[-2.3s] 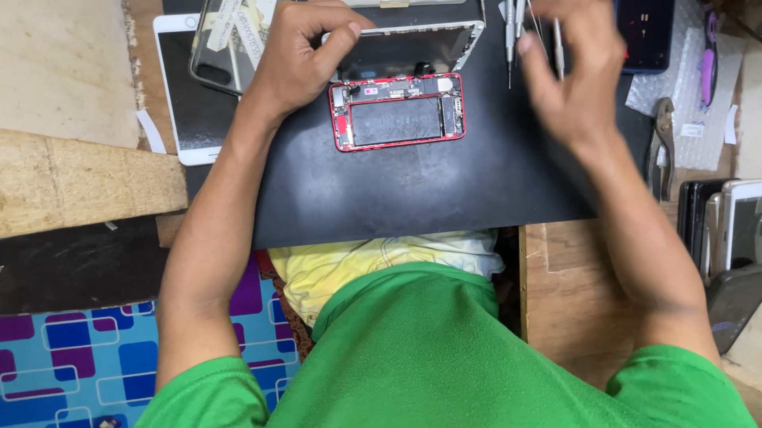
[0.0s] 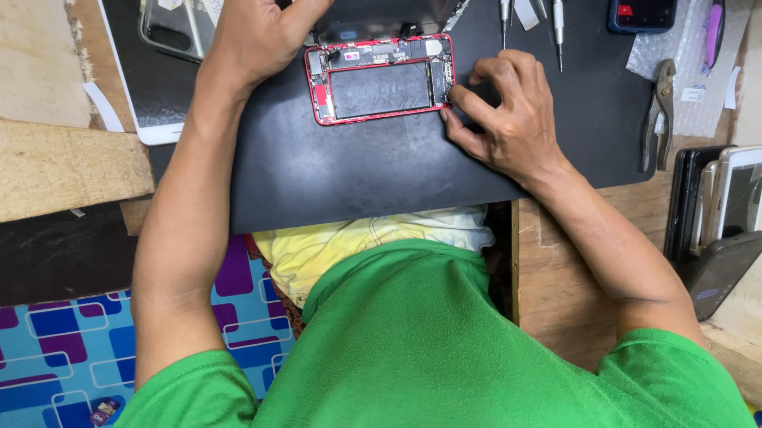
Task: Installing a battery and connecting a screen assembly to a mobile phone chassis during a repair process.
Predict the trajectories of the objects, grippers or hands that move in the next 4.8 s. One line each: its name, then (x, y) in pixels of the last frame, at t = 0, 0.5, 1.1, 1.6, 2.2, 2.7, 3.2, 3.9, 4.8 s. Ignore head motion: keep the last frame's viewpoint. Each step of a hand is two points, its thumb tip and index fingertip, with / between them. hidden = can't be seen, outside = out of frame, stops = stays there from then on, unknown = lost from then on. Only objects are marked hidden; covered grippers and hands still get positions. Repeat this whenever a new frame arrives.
red phone with white-framed screen: (382, 75) (381, 75) (381, 76) (388, 75) (396, 89) (391, 86) (386, 84) stops
right hand: (443, 102)/(457, 92) (445, 105)/(450, 93) (446, 109)/(443, 97) (552, 16)/(546, 8) (484, 23)/(481, 2) (440, 116)/(442, 31) (436, 119)/(425, 31) (434, 116)/(419, 29) (439, 117)/(418, 31)

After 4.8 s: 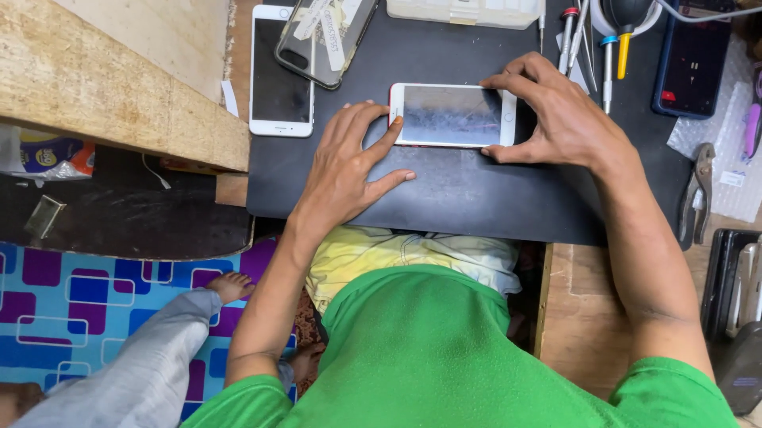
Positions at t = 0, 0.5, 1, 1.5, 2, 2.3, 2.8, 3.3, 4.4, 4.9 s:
red phone with white-framed screen: (452, 115) (452, 116) (451, 116) (452, 117) (454, 118) (452, 117) (451, 119) (459, 126) (460, 136) (463, 144)
left hand: (415, 173)/(403, 121) (413, 162)/(398, 123) (410, 157)/(398, 122) (412, 159)/(402, 122) (425, 148)/(430, 90) (423, 147)/(427, 89) (422, 137)/(419, 86) (421, 122)/(417, 100) (414, 129)/(426, 114) (418, 137)/(430, 120)
right hand: (491, 155)/(485, 84) (487, 154)/(484, 84) (485, 154)/(482, 83) (485, 152)/(482, 85) (483, 152)/(480, 85) (483, 153)/(479, 86) (480, 156)/(478, 84) (486, 163)/(496, 89) (532, 113)/(499, 107) (532, 111)/(507, 111)

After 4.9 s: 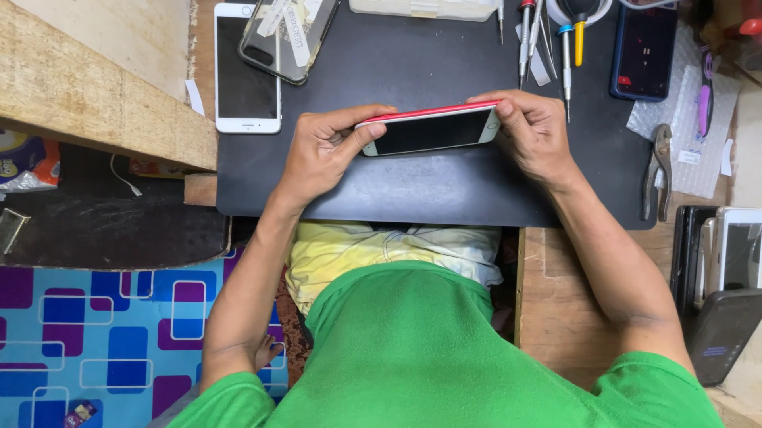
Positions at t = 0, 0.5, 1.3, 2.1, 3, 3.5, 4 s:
red phone with white-framed screen: (429, 128) (443, 211) (442, 239) (436, 190) (425, 150) (420, 145) (420, 141)
left hand: (383, 122)/(393, 105) (393, 226)/(407, 204) (416, 235)/(430, 227) (402, 174)/(413, 184) (442, 87)/(443, 88) (425, 81)/(420, 83) (412, 76)/(409, 79)
right hand: (492, 94)/(470, 96) (491, 167)/(471, 175) (473, 195)/(457, 207) (489, 165)/(462, 170) (457, 86)/(431, 105) (445, 110)/(426, 109) (444, 113)/(423, 120)

